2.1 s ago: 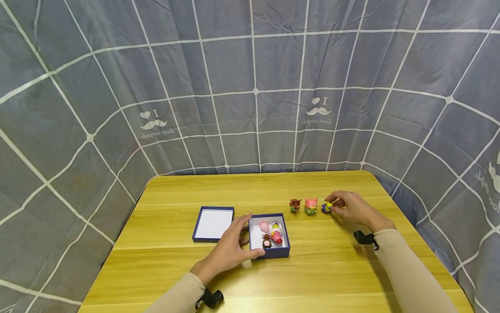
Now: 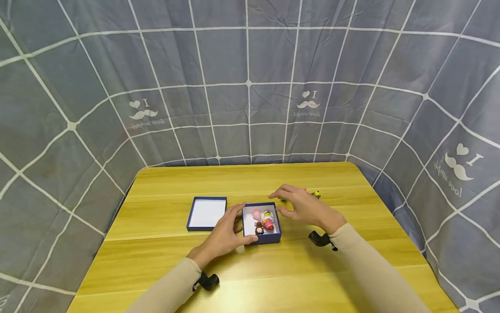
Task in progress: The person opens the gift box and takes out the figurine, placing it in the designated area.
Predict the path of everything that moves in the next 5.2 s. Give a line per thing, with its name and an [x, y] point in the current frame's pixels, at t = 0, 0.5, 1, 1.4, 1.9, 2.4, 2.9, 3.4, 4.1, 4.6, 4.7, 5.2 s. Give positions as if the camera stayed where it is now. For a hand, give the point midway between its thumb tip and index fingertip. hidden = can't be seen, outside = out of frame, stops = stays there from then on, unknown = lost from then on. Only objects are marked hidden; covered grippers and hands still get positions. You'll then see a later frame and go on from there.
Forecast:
small brown figurine: [259, 228] [259, 228] [259, 228] [259, 228] [260, 227] [261, 224] [261, 223] [260, 219] [260, 207] [265, 203] [267, 202] [276, 200]
right hand: [270, 205] [260, 220] [256, 227] [255, 233] [257, 234] [257, 232] [255, 228] [254, 222] [253, 211] [256, 207] [257, 206] [266, 208]

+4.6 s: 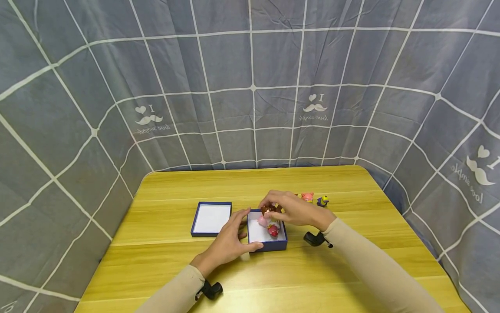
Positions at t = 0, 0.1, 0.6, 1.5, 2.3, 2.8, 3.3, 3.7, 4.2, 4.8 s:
small brown figurine: [270, 210] [271, 209] [280, 207] [291, 206] [296, 208] [298, 212] [299, 214] [297, 216] stops
right hand: [259, 214] [261, 213] [270, 215] [283, 212] [293, 212] [296, 213] [296, 214] [294, 216] [292, 218] [289, 216]

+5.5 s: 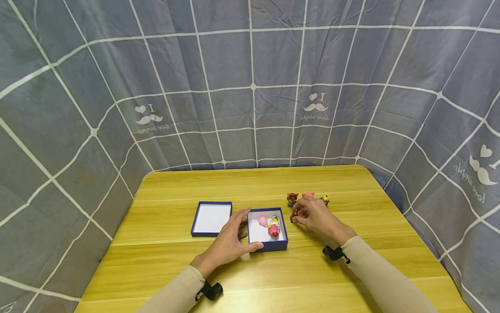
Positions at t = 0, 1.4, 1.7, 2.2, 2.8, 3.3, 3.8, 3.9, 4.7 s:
right hand: [291, 216] [287, 212] [284, 214] [281, 217] [275, 222] [271, 226] [268, 232] stops

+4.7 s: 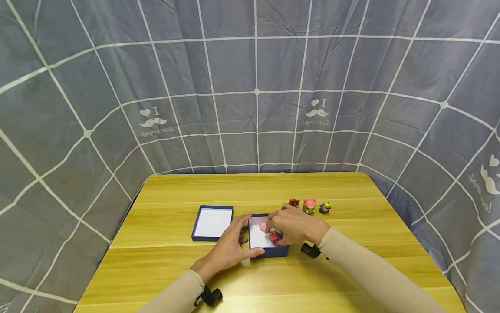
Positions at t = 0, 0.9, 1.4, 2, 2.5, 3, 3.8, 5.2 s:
red, white and yellow figurine: [275, 235] [275, 233] [273, 231] [272, 229] [271, 228] [271, 227] [272, 225] [281, 221]
right hand: [269, 240] [270, 239] [268, 236] [268, 234] [267, 233] [265, 233] [269, 228] [273, 223]

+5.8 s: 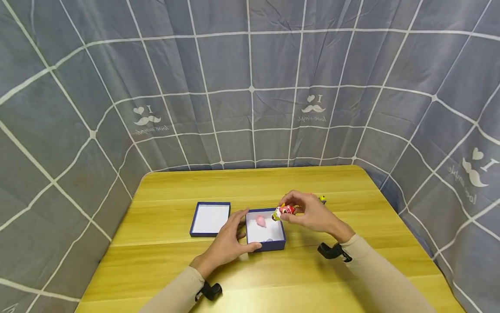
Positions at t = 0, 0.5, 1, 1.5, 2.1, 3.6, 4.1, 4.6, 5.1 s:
red, white and yellow figurine: [284, 211] [292, 207] [301, 206] [306, 207] [308, 208] [309, 213] stops
right hand: [278, 213] [286, 206] [298, 205] [302, 203] [306, 204] [306, 209] stops

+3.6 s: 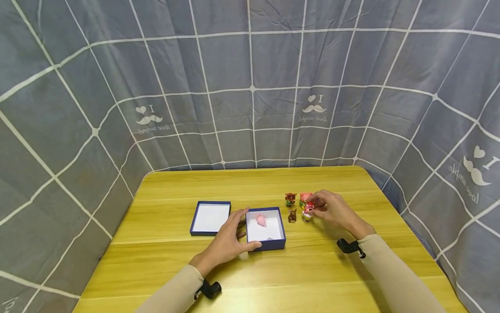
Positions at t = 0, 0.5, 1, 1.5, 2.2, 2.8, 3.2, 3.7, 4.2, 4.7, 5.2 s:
pink-haired figurine in pale blue: [261, 221] [261, 221] [261, 221] [261, 221] [261, 221] [261, 221] [261, 221] [261, 221] [265, 226] [264, 230] [264, 232]
right hand: [306, 209] [306, 210] [309, 211] [308, 212] [309, 208] [296, 208] [281, 216] [265, 232] [264, 238] [263, 229] [261, 236]

